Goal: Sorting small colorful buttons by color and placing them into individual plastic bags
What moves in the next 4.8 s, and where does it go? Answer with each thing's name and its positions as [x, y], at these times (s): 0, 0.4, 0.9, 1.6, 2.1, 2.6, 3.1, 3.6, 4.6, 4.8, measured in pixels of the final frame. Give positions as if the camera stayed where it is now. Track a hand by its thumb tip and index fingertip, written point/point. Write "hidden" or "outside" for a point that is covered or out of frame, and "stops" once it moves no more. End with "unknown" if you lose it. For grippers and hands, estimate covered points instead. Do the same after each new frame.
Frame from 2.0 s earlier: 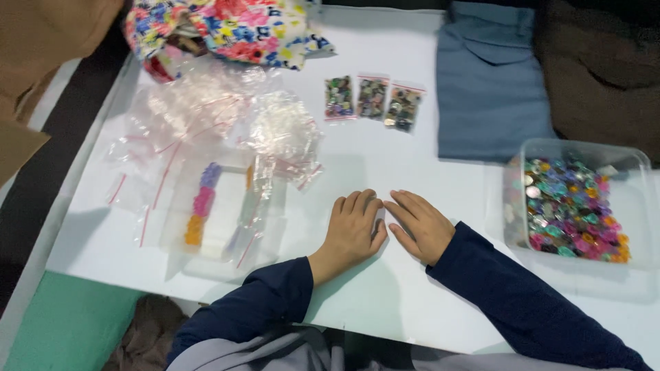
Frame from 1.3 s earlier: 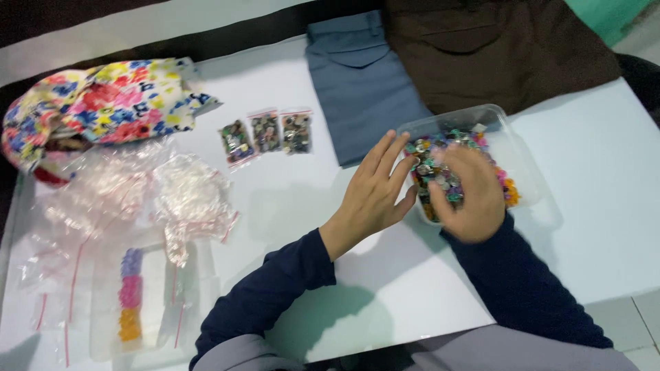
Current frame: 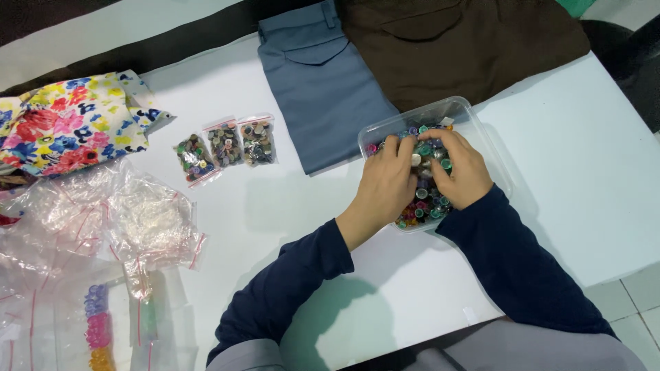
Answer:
left hand: [408, 176]/[410, 142] [427, 214]/[414, 149] [411, 179]/[413, 147] [424, 168]/[426, 152] [419, 168]/[421, 160] [420, 171]/[421, 156] [414, 164]/[413, 153] [388, 190]/[381, 185] [295, 217]/[292, 211] [298, 219]/[293, 211]
right hand: [436, 159]/[423, 133] [421, 194]/[415, 142] [429, 166]/[423, 144] [442, 165]/[416, 139] [431, 165]/[413, 148] [425, 166]/[413, 149] [426, 172]/[425, 155] [413, 165]/[427, 159] [319, 205]/[319, 199] [322, 204]/[321, 196]

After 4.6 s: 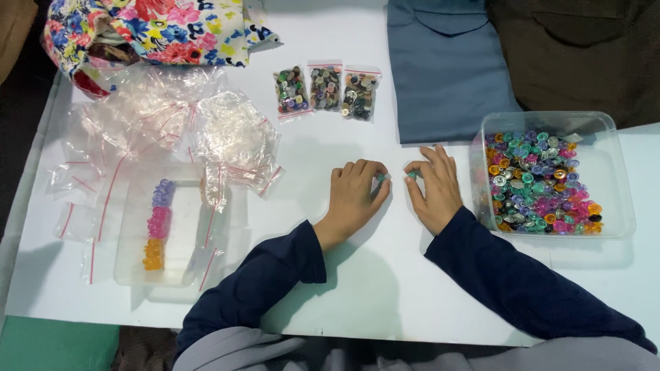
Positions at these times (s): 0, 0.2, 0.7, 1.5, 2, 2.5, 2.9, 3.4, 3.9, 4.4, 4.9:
translucent teal button: [381, 177] [382, 178] [399, 174] stops
translucent teal button: hidden hidden hidden hidden hidden [536, 157] [531, 159] hidden hidden hidden [340, 182]
left hand: [385, 182]/[383, 175] [388, 184]/[385, 175] [442, 172]/[431, 147] [492, 197]/[509, 161] [514, 170]/[534, 146] [533, 163]/[549, 138] [535, 165]/[545, 152] [504, 167]/[511, 172] [432, 148]/[457, 143] [338, 184]/[349, 164] [349, 187]/[349, 169]
right hand: [408, 179]/[409, 172] [411, 178]/[412, 170] [427, 234]/[439, 207] [503, 197]/[514, 152] [517, 175]/[523, 153] [540, 158]/[533, 138] [522, 166]/[520, 138] [518, 175]/[517, 167] [522, 165]/[531, 141] [378, 192]/[376, 184] [377, 177]/[372, 166]

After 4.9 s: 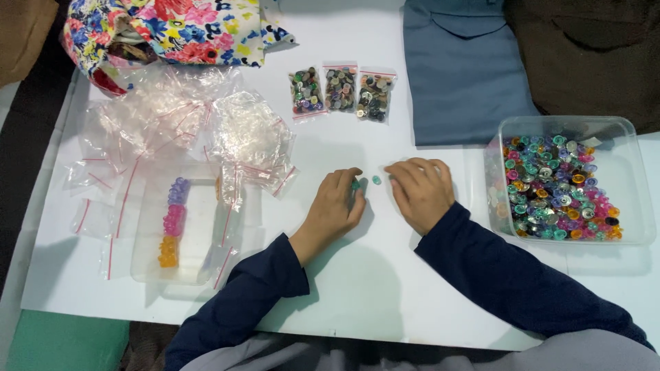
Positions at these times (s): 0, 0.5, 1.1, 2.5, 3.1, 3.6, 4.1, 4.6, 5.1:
left hand: [362, 190]/[362, 172] [358, 191]/[357, 173] [379, 185]/[381, 172] [517, 197]/[525, 169] [544, 173]/[561, 154] [576, 178]/[594, 156] [573, 177]/[576, 166] [573, 176]/[562, 171] [561, 173]/[579, 162]
right hand: [391, 181]/[387, 169] [405, 184]/[404, 175] [426, 181]/[428, 171] [525, 210]/[521, 176] [593, 170]/[583, 140] [598, 162]/[571, 148] [580, 170]/[555, 152] [579, 169]/[563, 152] [576, 170]/[557, 155]

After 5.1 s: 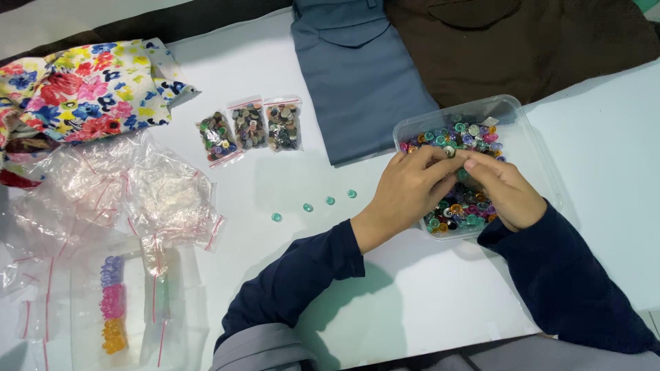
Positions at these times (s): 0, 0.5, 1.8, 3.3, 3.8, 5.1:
left hand: [450, 172]/[460, 160] [443, 176]/[437, 178] [352, 238]/[349, 229] [341, 220]/[346, 204] [336, 220]/[342, 209] [449, 207]/[458, 141]
right hand: [469, 163]/[455, 149] [459, 170]/[454, 150] [372, 259]/[359, 254] [372, 211]/[349, 200] [360, 206]/[352, 192] [457, 193]/[454, 168]

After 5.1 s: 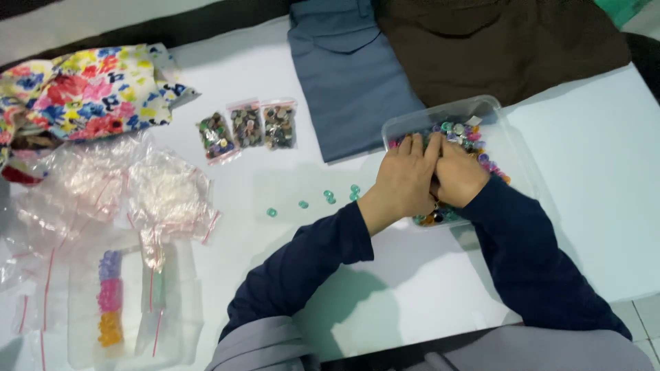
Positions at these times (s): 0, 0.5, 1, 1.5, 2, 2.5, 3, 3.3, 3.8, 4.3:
left hand: [428, 197]/[434, 135] [421, 166]/[438, 122] [421, 157]/[434, 125] [429, 151]/[426, 127] [436, 152]/[424, 140] [433, 156]/[424, 141] [442, 155]/[438, 143] [402, 174]/[406, 161] [277, 226]/[289, 209] [277, 235]/[281, 215]
right hand: [437, 185]/[434, 162] [430, 154]/[433, 147] [456, 143]/[431, 121] [439, 149]/[421, 128] [435, 143]/[422, 137] [428, 142]/[412, 151] [438, 150]/[436, 107] [420, 152]/[428, 148] [399, 216]/[415, 221] [304, 228]/[306, 219]

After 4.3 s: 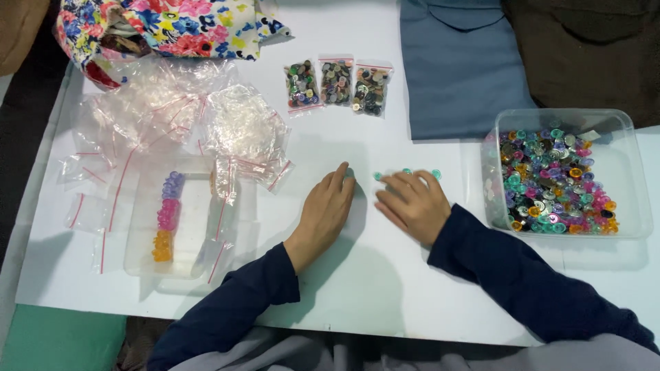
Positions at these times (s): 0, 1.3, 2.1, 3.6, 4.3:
left hand: [335, 203]/[346, 184] [344, 189]/[352, 171] [343, 194]/[351, 176] [504, 174]/[518, 147] [505, 175]/[509, 185]
right hand: [375, 203]/[378, 193] [374, 191]/[364, 175] [384, 186]/[371, 171] [541, 186]/[535, 165] [529, 191]/[526, 167]

